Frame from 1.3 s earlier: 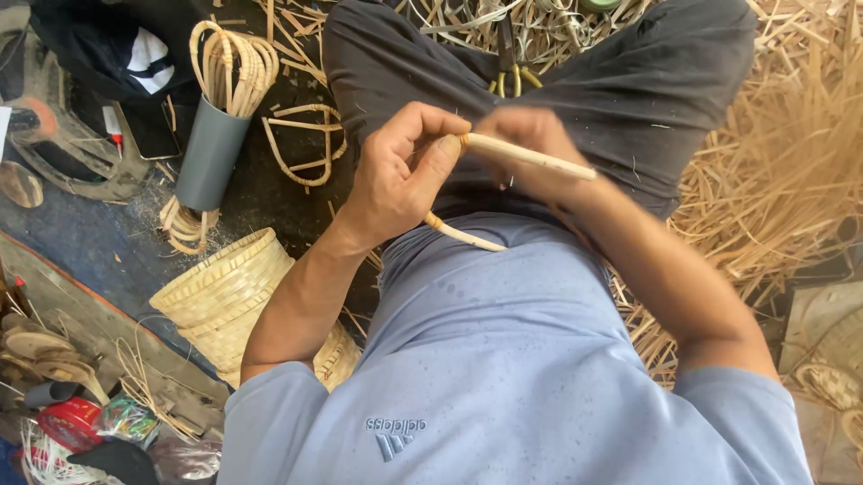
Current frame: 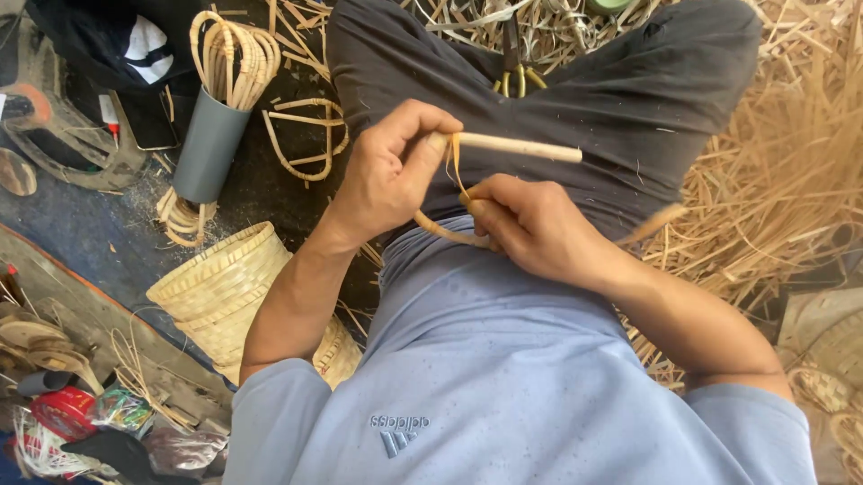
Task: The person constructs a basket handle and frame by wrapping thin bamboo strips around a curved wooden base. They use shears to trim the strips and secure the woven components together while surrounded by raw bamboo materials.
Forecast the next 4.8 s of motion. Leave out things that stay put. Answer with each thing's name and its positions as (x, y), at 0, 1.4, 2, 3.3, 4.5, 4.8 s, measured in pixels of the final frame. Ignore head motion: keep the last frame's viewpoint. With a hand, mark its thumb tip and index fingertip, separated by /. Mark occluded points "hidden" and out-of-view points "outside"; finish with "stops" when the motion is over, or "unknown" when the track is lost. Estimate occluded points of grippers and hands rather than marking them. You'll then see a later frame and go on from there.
U-shaped wooden basket handle: (452, 141) (496, 126) (349, 2) (532, 147) (544, 173) (535, 161)
thin bamboo wrapping strip: (465, 191) (540, 166) (598, 74) (556, 210) (561, 201) (556, 179)
left hand: (445, 134)/(455, 128) (518, 136)/(523, 117) (327, 12)/outside (527, 144)/(537, 134) (553, 177)/(563, 172) (543, 168)/(542, 144)
right hand: (474, 206)/(465, 196) (541, 186)/(546, 177) outside (543, 170)/(530, 160) (560, 209)/(556, 203) (566, 191)/(550, 174)

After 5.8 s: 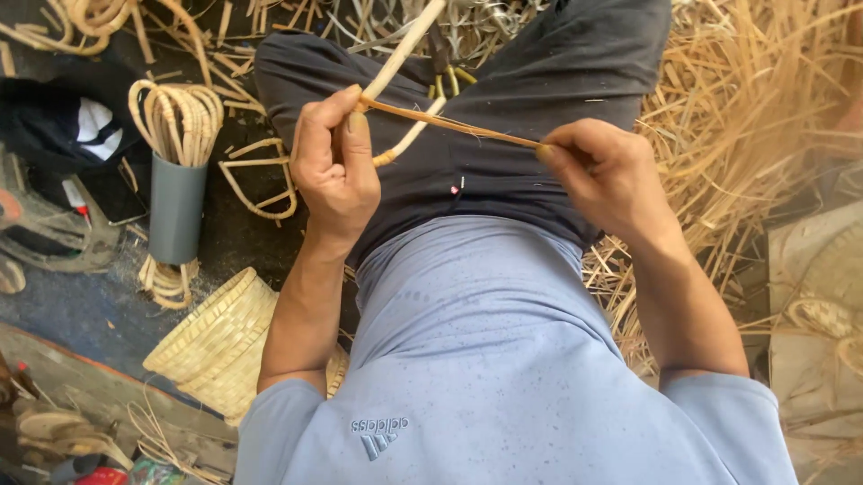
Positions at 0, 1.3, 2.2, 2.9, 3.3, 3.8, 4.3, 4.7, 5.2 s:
U-shaped wooden basket handle: (367, 115) (145, 152) (163, 118) (412, 184) (457, 178) stops
thin bamboo wrapping strip: (465, 128) (364, 170) (249, 123) (446, 221) (502, 99) (487, 148) (477, 150) (481, 168) (487, 173)
brass-handled shears: (444, 67) outside (376, 169) hidden hidden hidden hidden hidden hidden
left hand: (351, 113)/(350, 94) (134, 158)/(111, 139) (152, 136)/(131, 116) (414, 155)/(423, 140) (452, 174)/(458, 161) (451, 170)/(457, 160) (451, 170)/(459, 159) (450, 173)/(456, 165) (452, 177)/(458, 168)
right hand: (543, 150)/(546, 143) (542, 37)/outside (439, 164)/(426, 120) (462, 170)/(442, 140) (488, 117)/(491, 119) (501, 139)/(495, 116) (488, 161)/(480, 156) (539, 147)/(491, 135) (512, 173)/(505, 161)

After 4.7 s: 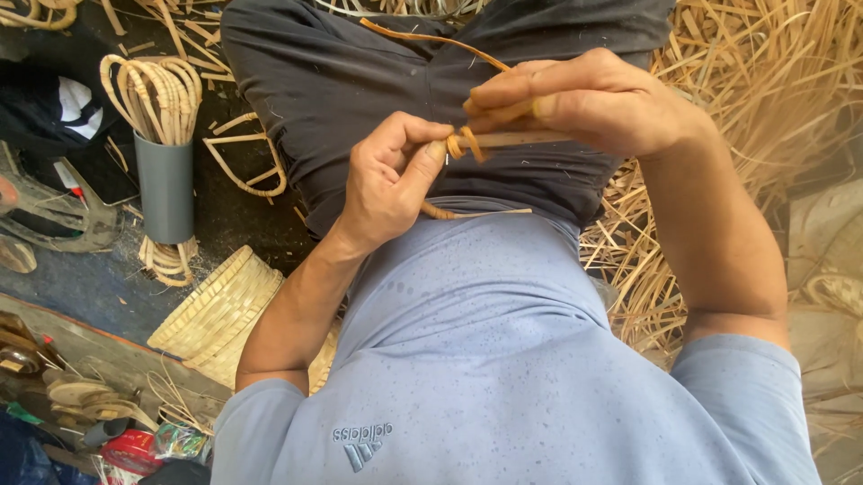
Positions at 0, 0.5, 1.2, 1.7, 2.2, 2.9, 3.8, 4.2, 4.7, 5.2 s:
U-shaped wooden basket handle: (452, 148) (453, 149) (451, 155) (453, 161) (451, 162) (452, 162) (456, 164) (456, 169) (442, 162) (451, 133)
thin bamboo wrapping strip: (472, 139) (479, 144) (465, 144) (475, 158) (476, 158) (462, 147) (481, 146) (475, 161) (485, 156) (462, 129)
left hand: (440, 145)/(447, 135) (442, 150)/(449, 138) (445, 147)/(454, 141) (447, 152)/(461, 144) (450, 146)/(457, 141) (449, 147)/(455, 143) (449, 153)/(455, 152) (457, 161)/(450, 157) (472, 181)/(459, 184) (438, 157)/(447, 133)
right hand: (537, 112)/(483, 100) (506, 143)/(499, 129) (485, 152)/(477, 129) (490, 150)/(477, 127) (487, 136)/(481, 100) (462, 172)/(468, 124) (499, 156)/(490, 154) (489, 176)/(492, 174) (481, 168)/(487, 172) (457, 143)/(476, 152)

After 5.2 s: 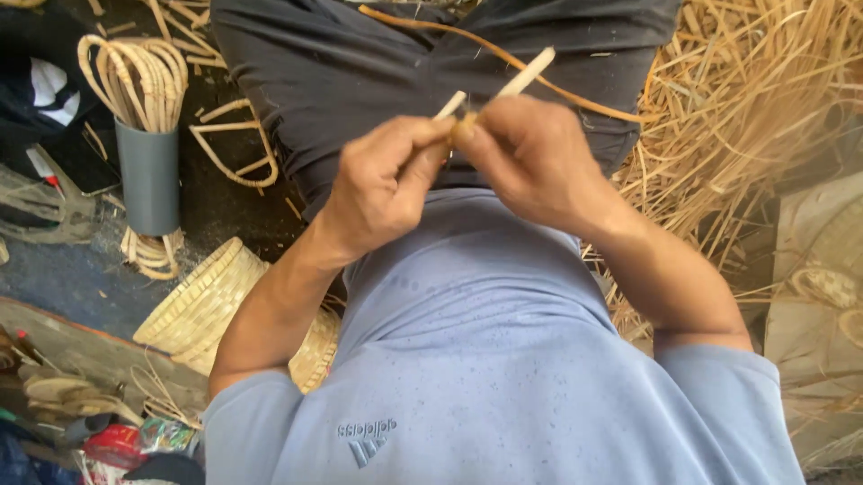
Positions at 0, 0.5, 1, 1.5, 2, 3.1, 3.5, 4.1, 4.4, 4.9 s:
U-shaped wooden basket handle: (456, 128) (423, 133) (427, 140) (446, 140) (447, 162) (445, 144) (454, 136) (512, 112) (454, 168) (441, 214)
thin bamboo wrapping strip: (467, 124) (452, 116) (454, 122) (471, 150) (483, 160) (458, 130) (463, 118) (494, 106) (440, 180) (408, 255)
left hand: (442, 153)/(452, 128) (406, 129)/(424, 117) (416, 138)/(432, 127) (436, 161)/(432, 143) (470, 181)/(458, 165) (427, 144)/(446, 133) (439, 144)/(438, 138) (500, 160)/(492, 144) (408, 210)/(422, 190) (394, 243)/(416, 237)
right hand: (461, 139)/(480, 148) (454, 178)/(440, 145) (452, 174)/(434, 145) (498, 185)/(487, 165) (486, 183)/(491, 183) (459, 156)/(455, 146) (458, 147)/(466, 143) (509, 142)/(500, 122) (460, 193)/(466, 176) (446, 254)/(438, 236)

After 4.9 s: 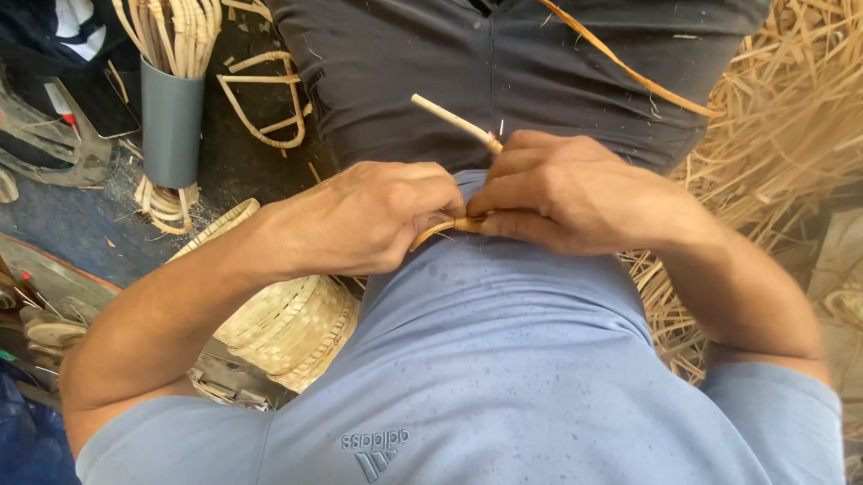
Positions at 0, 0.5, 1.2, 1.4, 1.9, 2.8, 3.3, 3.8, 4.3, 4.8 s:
U-shaped wooden basket handle: (483, 189) (488, 193) (487, 189) (485, 189) (498, 192) (501, 210) (497, 153) (504, 125) (526, 85) (371, 102)
thin bamboo wrapping strip: (442, 229) (444, 245) (465, 221) (457, 231) (479, 215) (484, 242) (470, 164) (477, 130) (495, 99) (409, 89)
left hand: (428, 214)/(453, 211) (435, 226)/(469, 223) (432, 219)/(455, 214) (435, 222)/(459, 216) (440, 218)/(465, 210) (468, 230)/(474, 211) (449, 160)/(475, 119) (456, 82)/(481, 99) outside/(490, 66) (325, 97)/(339, 76)
right hand: (484, 232)/(477, 212) (491, 237)/(513, 239) (500, 234)/(505, 207) (478, 244)/(516, 219) (520, 225)/(531, 232) (502, 247)/(525, 235) (477, 183)/(492, 173) (480, 155)/(493, 140) (498, 113)/(524, 122) outside

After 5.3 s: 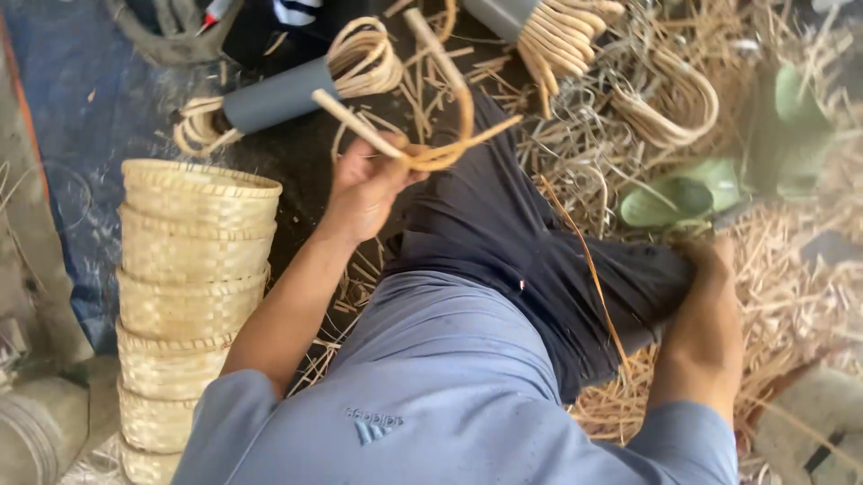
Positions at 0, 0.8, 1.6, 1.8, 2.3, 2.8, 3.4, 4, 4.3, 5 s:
U-shaped wooden basket handle: (425, 155) (514, 153) (508, 173) (498, 193) (511, 205) (502, 215) (515, 164) (509, 85) (508, 54) (507, 29)
thin bamboo wrapping strip: (465, 143) (564, 134) (499, 173) (489, 194) hidden hidden hidden hidden hidden hidden
brass-handled shears: hidden (561, 227) (643, 209) (773, 207) hidden hidden hidden hidden hidden hidden
wide gray pipe filled with bent handles: (510, 11) (510, 11) (510, 11) (510, 11) (510, 11) (510, 11) (510, 11) outside outside outside
left hand: (398, 159)/(398, 140) (493, 166)/(491, 143) (483, 173)/(480, 158) (468, 186)/(464, 165) (483, 207)/(482, 192) (455, 186)/(449, 120) (422, 53)/(427, 46) outside outside outside
right hand: (660, 227)/(682, 227) (536, 276)/(595, 229) (629, 229)/(651, 223) (750, 226)/(776, 215) (491, 224)/(583, 136) (490, 231)/(522, 150) (514, 174)/(520, 128) (511, 91)/(508, 73) (505, 54)/(506, 39) (507, 33)/(508, 14)

